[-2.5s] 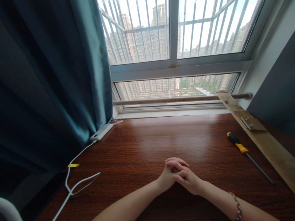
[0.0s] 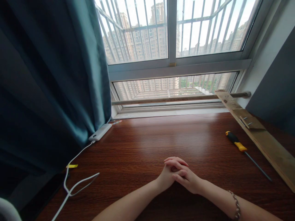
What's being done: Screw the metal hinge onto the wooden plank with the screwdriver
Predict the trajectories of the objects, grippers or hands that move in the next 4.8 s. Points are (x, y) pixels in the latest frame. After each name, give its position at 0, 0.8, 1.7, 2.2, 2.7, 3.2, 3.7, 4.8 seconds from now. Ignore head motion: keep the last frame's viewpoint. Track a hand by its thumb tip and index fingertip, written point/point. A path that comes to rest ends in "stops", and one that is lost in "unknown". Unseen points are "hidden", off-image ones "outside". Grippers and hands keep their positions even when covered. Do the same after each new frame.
long wooden plank with metal hinge: (257, 135) (257, 135) (257, 135) (257, 135) (257, 135) (255, 134) (241, 134) (179, 142)
small wooden piece: (252, 123) (252, 123) (252, 123) (252, 123) (252, 123) (251, 123) (238, 123) (175, 129)
small metal screws: (246, 122) (246, 122) (246, 122) (246, 122) (246, 122) (246, 121) (233, 121) hidden
left hand: (187, 173)/(188, 167) (187, 173)/(187, 167) (187, 173)/(186, 164) (196, 203)/(207, 194) (193, 191)/(182, 192) (196, 188)/(187, 191) (245, 145)/(239, 145) (176, 151)/(177, 144)
right hand: (173, 176)/(165, 165) (173, 176)/(165, 165) (173, 178)/(165, 165) outside/(188, 212) (269, 137)/(281, 134) (254, 144)/(273, 136) (240, 144)/(256, 136) (186, 157)/(187, 144)

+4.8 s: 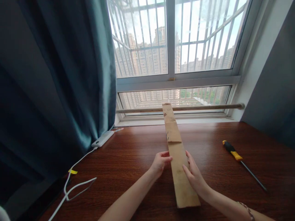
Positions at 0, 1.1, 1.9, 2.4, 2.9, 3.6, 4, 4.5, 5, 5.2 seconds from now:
black and yellow screwdriver: (238, 158) hidden (227, 145) (228, 145) (218, 131) (179, 120) stops
small wooden piece: (174, 136) (175, 136) (169, 131) (162, 133) (159, 136) stops
left hand: (174, 158)/(175, 152) (173, 146)/(166, 132) (169, 138)/(168, 132) (167, 138)/(166, 136) (166, 136)/(163, 135) stops
right hand: (184, 164)/(185, 151) (213, 145)/(217, 141) (227, 148)/(229, 147) (227, 148)/(230, 148) (215, 126)/(218, 125) (178, 119)/(182, 119) (177, 120)/(181, 120) (176, 122)/(179, 122) (175, 121)/(183, 123) (174, 120)/(180, 120)

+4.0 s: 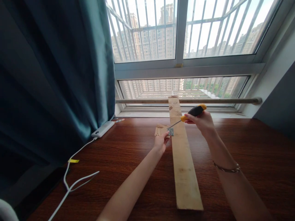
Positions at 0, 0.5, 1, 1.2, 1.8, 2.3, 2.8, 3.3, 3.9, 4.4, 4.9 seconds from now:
left hand: (170, 132)/(167, 130) (169, 132)/(167, 130) (169, 132)/(166, 129) (169, 132)/(166, 129) (169, 132)/(167, 130) (169, 132)/(169, 135) (169, 132)/(170, 135) (169, 132)/(170, 135) (168, 131)/(168, 139) stops
right hand: (183, 114)/(188, 115) (182, 117)/(185, 116) (181, 115)/(190, 117) (180, 114)/(187, 115) (181, 114)/(185, 117) (181, 115)/(186, 120) (179, 117)/(184, 121) (178, 123)/(182, 120) (179, 117)/(187, 117) (180, 118)/(189, 114) (180, 119)/(188, 115)

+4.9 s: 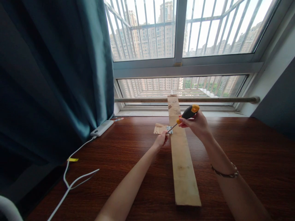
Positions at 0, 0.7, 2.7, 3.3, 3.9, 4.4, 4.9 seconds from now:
black and yellow screwdriver: (183, 118) (183, 118) (184, 116) (183, 116) (182, 116) (183, 116) (189, 128)
left hand: (167, 130)/(167, 138) (166, 130)/(168, 138) (166, 130)/(168, 129) stops

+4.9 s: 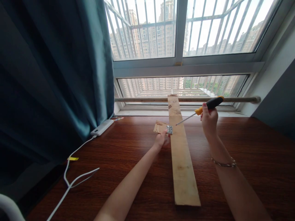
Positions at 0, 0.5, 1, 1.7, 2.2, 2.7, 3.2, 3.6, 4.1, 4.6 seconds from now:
black and yellow screwdriver: (189, 128) (193, 134) stops

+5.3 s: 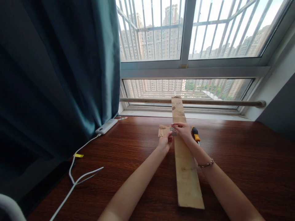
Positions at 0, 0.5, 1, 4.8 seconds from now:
small wooden piece: (164, 131) (157, 132) hidden (126, 140)
left hand: (172, 132)/(170, 131) (160, 131)/(159, 132) unknown

